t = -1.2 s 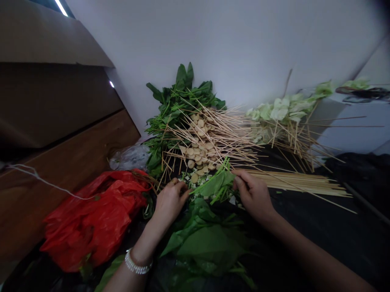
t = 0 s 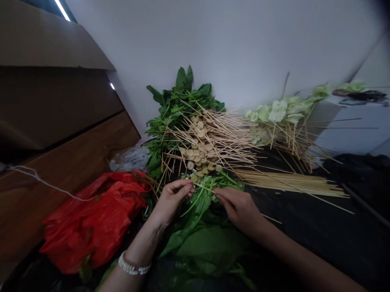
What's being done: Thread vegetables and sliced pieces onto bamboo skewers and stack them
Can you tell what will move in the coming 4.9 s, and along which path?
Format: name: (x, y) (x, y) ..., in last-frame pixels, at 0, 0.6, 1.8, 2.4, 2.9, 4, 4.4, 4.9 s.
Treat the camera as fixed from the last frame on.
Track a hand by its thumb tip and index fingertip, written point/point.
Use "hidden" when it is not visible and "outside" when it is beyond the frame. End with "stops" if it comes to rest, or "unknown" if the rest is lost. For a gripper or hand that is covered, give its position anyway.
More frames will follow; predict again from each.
bamboo skewer with spinach leaves: (206, 193) (205, 193) (226, 166) (205, 192) (204, 194) (202, 196) (201, 198) (207, 183)
spinach leaf: hidden hidden (194, 205) (184, 200) (186, 198) (188, 201) (181, 211) hidden
left hand: (194, 186)/(193, 183) (197, 190)/(195, 187) (194, 195)/(195, 194) (185, 182)/(186, 177) (190, 186)/(191, 184) (193, 188)/(190, 186) (196, 191)/(192, 189) (177, 177)/(183, 177)
right hand: (220, 197)/(210, 194) (219, 199)/(209, 197) (242, 170)/(235, 168) (225, 194)/(214, 190) (221, 196)/(211, 196) (218, 199)/(208, 198) (217, 201)/(207, 200) (228, 185)/(221, 185)

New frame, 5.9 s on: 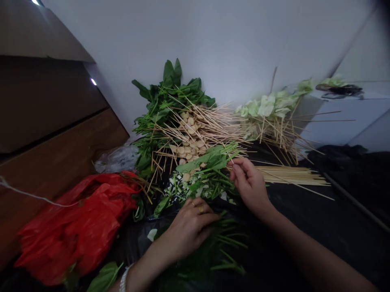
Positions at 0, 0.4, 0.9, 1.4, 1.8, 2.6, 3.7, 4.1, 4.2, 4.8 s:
bamboo skewer with spinach leaves: (213, 160) (212, 160) (212, 161) (210, 165) (193, 195) (191, 200) (208, 173) (204, 181) (201, 190) (189, 204)
spinach leaf: hidden hidden (192, 212) (177, 208) (174, 197) (176, 205) hidden hidden hidden hidden
spinach leaf: hidden hidden hidden hidden hidden hidden (192, 205) (178, 193) (173, 201) (172, 206)
left hand: (214, 227)/(224, 220) (214, 229)/(217, 222) (203, 214)/(201, 209) (185, 186)/(184, 182) (180, 183)/(179, 178) (186, 189)/(183, 185) (206, 205)/(203, 199) (186, 187)/(187, 183) (181, 182)/(184, 178) (183, 185)/(182, 182)
right hand: (233, 166)/(228, 165) (232, 167)/(227, 166) (235, 164)/(231, 164) (233, 164)/(230, 167) (210, 193)/(206, 200) (208, 196)/(204, 205) (229, 166)/(230, 176) (223, 172)/(223, 181) (220, 177)/(217, 183) (209, 195)/(205, 202)

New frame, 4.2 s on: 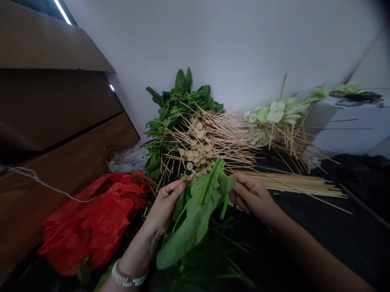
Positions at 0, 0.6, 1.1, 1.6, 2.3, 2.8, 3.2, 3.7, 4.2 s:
bamboo skewer with spinach leaves: (209, 193) (196, 207) (196, 207) (195, 208) (195, 208) (195, 209) (186, 189) (185, 176) (245, 90)
spinach leaf: (181, 203) (180, 207) (181, 206) (181, 211) hidden hidden hidden hidden hidden
left hand: (190, 185)/(192, 181) (192, 188)/(189, 184) (193, 189)/(191, 186) (194, 191)/(192, 191) (200, 194)/(201, 197) (203, 197)/(203, 202) (192, 191)/(191, 189) (191, 191)/(182, 170) (187, 186)/(182, 172)
right hand: (228, 181)/(224, 187) (217, 199)/(212, 205) (216, 199)/(211, 206) (216, 201)/(211, 208) (215, 202)/(209, 209) (211, 202)/(209, 212) (213, 196)/(212, 206) (215, 187)/(210, 194) (244, 133)/(236, 129)

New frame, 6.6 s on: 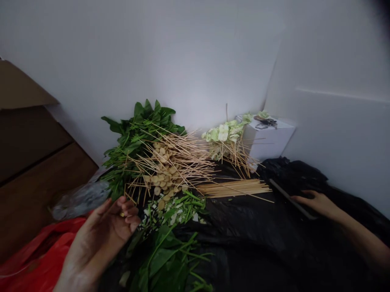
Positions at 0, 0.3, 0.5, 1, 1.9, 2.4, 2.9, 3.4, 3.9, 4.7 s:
black smartphone: hidden hidden (267, 187) (200, 206) (200, 209) (199, 209) (196, 208) (195, 207) (195, 204) (199, 202)
left hand: (117, 202)/(122, 201) (168, 195)/(176, 197) (205, 197)/(219, 196) (183, 194)/(206, 188) (183, 194)/(206, 193) (184, 195)/(203, 192) (181, 194)/(203, 192) (179, 194)/(200, 191) (179, 194)/(197, 187) (185, 195)/(198, 186)

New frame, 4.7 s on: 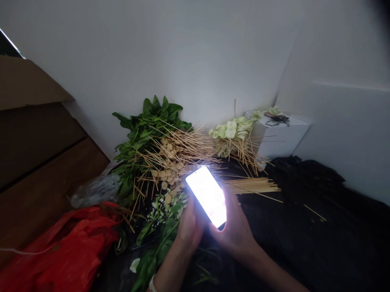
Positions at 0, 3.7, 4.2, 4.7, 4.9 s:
black smartphone: (207, 197) (308, 202) stops
right hand: (212, 220)/(223, 183) (201, 192)/(197, 190) (202, 200)/(196, 195) (203, 201)/(197, 196) (205, 200)/(198, 196)

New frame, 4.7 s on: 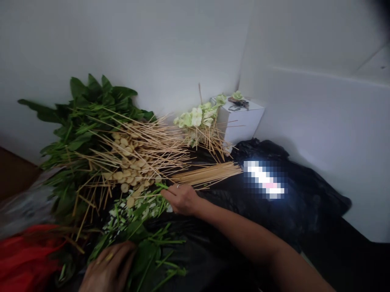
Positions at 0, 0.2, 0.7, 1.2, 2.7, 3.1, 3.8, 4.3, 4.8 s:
bamboo skewer: hidden hidden hidden hidden (149, 190) (139, 208) (139, 192) (136, 199) (131, 207)
spinach leaf: hidden hidden hidden hidden (113, 211) (113, 214) (113, 203) (115, 208) (116, 209)
left hand: (135, 253)/(136, 245) (120, 245)/(125, 235) (132, 246)/(138, 240) (161, 243)/(168, 244) (123, 209)/(114, 204) (123, 211)/(118, 207) (115, 206)/(114, 201) (114, 209)/(119, 203) (115, 213)/(119, 207)
right hand: (170, 199)/(164, 195) (172, 197)/(165, 194) (170, 198)/(164, 196) (169, 199)/(164, 196) (154, 189)/(150, 192) (148, 208)/(146, 208) (154, 197)/(145, 193) (155, 201)/(141, 198) (152, 206)/(138, 204)

